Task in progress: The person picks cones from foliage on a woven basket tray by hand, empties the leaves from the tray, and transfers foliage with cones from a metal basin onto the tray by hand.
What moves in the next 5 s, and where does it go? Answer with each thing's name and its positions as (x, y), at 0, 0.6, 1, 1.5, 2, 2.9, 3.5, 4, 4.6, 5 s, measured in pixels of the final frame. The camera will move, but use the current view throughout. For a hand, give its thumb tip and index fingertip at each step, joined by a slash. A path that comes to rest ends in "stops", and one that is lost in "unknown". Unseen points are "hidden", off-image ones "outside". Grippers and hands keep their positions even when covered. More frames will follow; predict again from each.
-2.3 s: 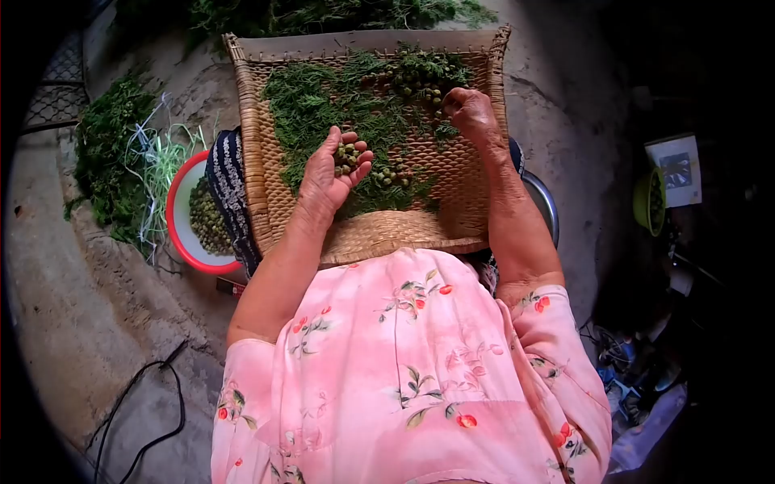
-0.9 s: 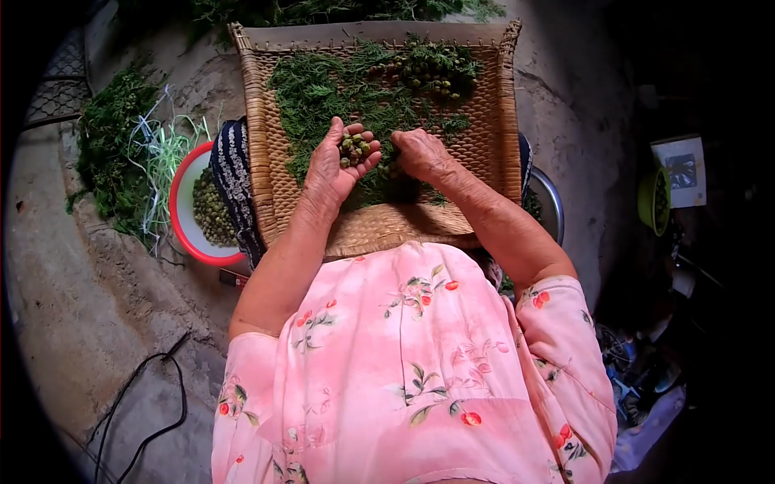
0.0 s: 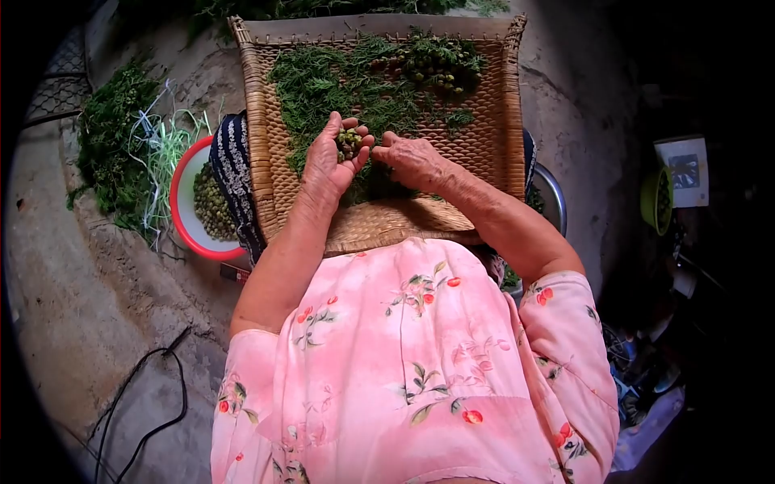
left hand: (332, 113)/(352, 122) (334, 114)/(352, 123) (344, 116)/(361, 126) (346, 114)/(364, 124) (349, 115)/(364, 125) (345, 115)/(361, 125) (348, 118)/(363, 129) (345, 117)/(363, 128) (335, 111)/(352, 120) (335, 113)/(351, 121)
right hand: (396, 170)/(380, 159) (401, 154)/(394, 143) (386, 139)/(383, 132) (416, 164)/(409, 156) (418, 152)/(413, 137) (412, 127)/(413, 113) (411, 129)/(407, 121) (396, 127)/(393, 124) (388, 161)/(382, 159) (390, 136)/(389, 127)

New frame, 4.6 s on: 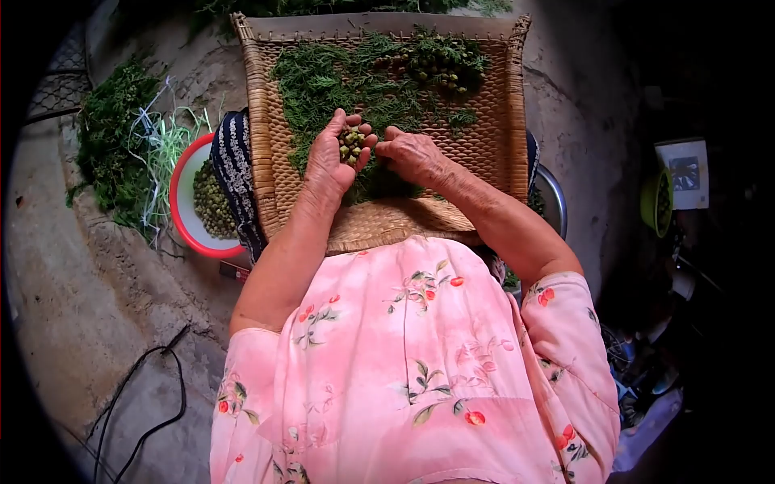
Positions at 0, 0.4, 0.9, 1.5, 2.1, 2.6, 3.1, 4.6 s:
handful of small green cones: (351, 145) (351, 145) (357, 140) (326, 127) (334, 132) (351, 129) hidden (535, 231)
left hand: (337, 109)/(355, 119) (338, 111)/(354, 120) (342, 104)/(362, 112) (310, 98)/(324, 98) (311, 104)/(331, 105) (328, 98)/(348, 99) (412, 126)/(403, 111) (401, 179)/(398, 161)
right hand: (391, 160)/(384, 159) (393, 135)/(392, 126) (389, 97)/(383, 98) (367, 190)/(365, 184) (373, 129)/(378, 126) (393, 108)/(373, 117) (402, 99)/(368, 102) (555, 230)/(544, 224)

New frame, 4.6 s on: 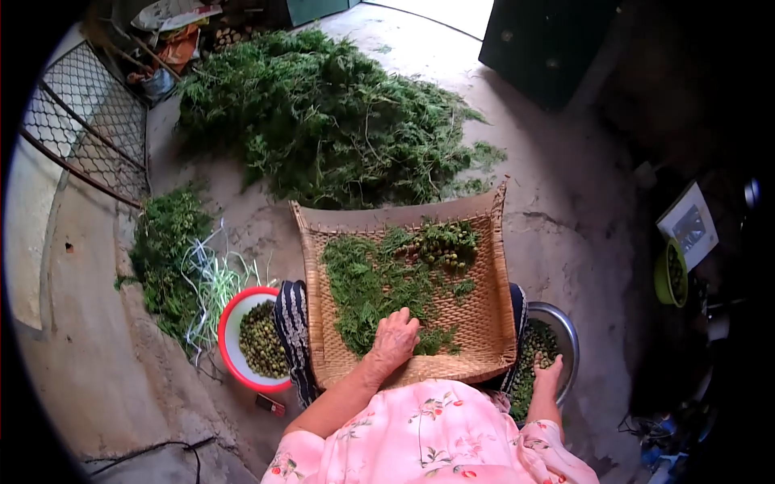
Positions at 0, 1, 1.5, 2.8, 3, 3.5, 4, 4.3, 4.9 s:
clump of green sprigs with cones: (444, 246) (444, 248) (434, 264) (424, 267) stops
left hand: (417, 341)/(414, 328) (404, 341)/(399, 331) (407, 334)/(399, 333) (365, 332)/(368, 332) (354, 331)/(358, 330) (401, 309)/(405, 300) (400, 293)/(398, 296) (394, 280)/(404, 288) (398, 285)/(406, 290)
right hand: (562, 355)/(552, 352) (420, 291)/(421, 261) (453, 258)/(455, 251) (382, 301)/(377, 301) (381, 304)/(378, 299) (431, 271)/(428, 264) (439, 285)/(436, 277) (426, 275)/(424, 269) (466, 277)/(464, 275)

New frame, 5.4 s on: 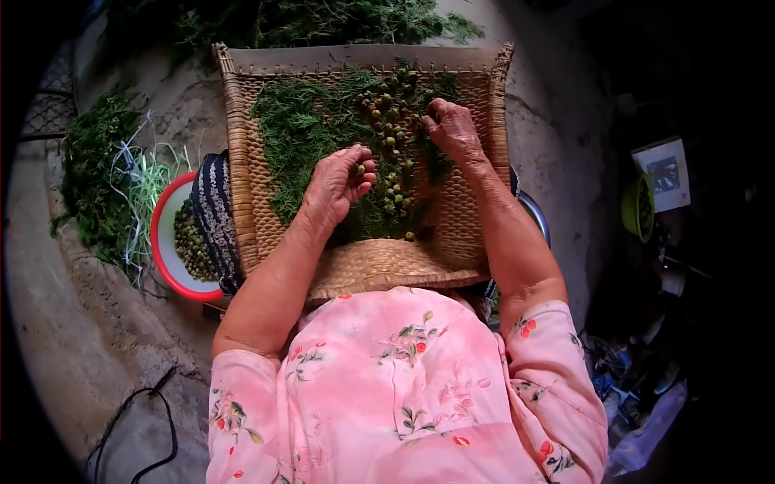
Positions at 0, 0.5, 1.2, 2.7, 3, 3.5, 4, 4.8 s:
handful of small green cones: (358, 171) (354, 170) (347, 167) (347, 170) (347, 165) (347, 168) (344, 167) (341, 166)
left hand: (356, 145)/(367, 152) (350, 143)/(361, 152) (337, 137)/(354, 148) (336, 136)/(353, 147) (331, 133)/(353, 143) (331, 134)/(353, 145) (326, 134)/(350, 144) (317, 135)/(346, 141)
right hand: (424, 118)/(430, 111) (415, 108)/(418, 100) (426, 131)/(427, 122) (396, 143)/(399, 127) (372, 141)/(370, 130) (387, 129)/(386, 119) (390, 121)/(391, 108) (368, 137)/(364, 125)

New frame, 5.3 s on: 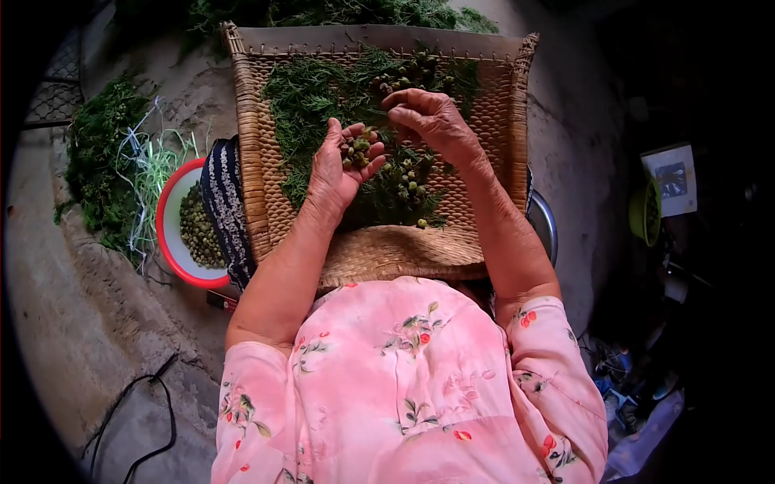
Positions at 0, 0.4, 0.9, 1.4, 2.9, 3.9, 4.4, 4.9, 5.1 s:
left hand: (331, 120)/(361, 129) (335, 120)/(366, 127) (338, 121)/(366, 131) (353, 124)/(373, 138) (323, 114)/(347, 128) (343, 123)/(368, 133) (337, 124)/(362, 133) stops
right hand: (394, 111)/(387, 107) (386, 131)/(385, 122) (396, 118)/(394, 106) (427, 160)/(429, 146) (431, 115)/(426, 108) (395, 142)/(399, 133) (395, 143)/(394, 135) (396, 138)/(390, 130) (408, 163)/(408, 154)

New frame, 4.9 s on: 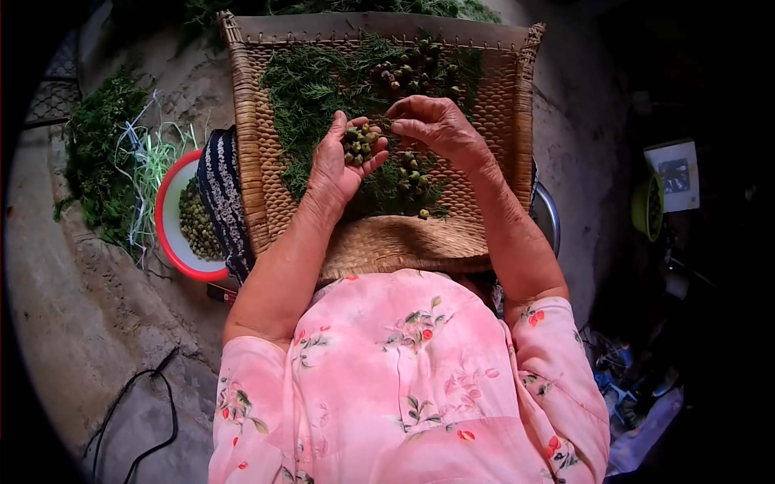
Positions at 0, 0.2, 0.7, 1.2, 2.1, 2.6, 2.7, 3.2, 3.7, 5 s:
handful of small green cones: (360, 144) (359, 145) (361, 145) (362, 146) (341, 134) (337, 133) (335, 133) (346, 140) (345, 138) (315, 124)
left hand: (336, 113)/(364, 121) (336, 112)/(364, 121) (339, 111)/(366, 122) (345, 112)/(367, 124) (322, 102)/(343, 109) (316, 103)/(341, 109) (313, 102)/(337, 108) (325, 106)/(347, 117) (330, 106)/(349, 115) (292, 98)/(312, 101)
right hand: (397, 127)/(392, 118) (410, 153)/(410, 143) (401, 138)/(401, 132) (405, 142)/(399, 132) (359, 212)/(359, 214) (372, 216)/(369, 219) (377, 212)/(378, 211) (374, 144)/(368, 133) (405, 187)/(401, 166) (390, 107)/(382, 101)

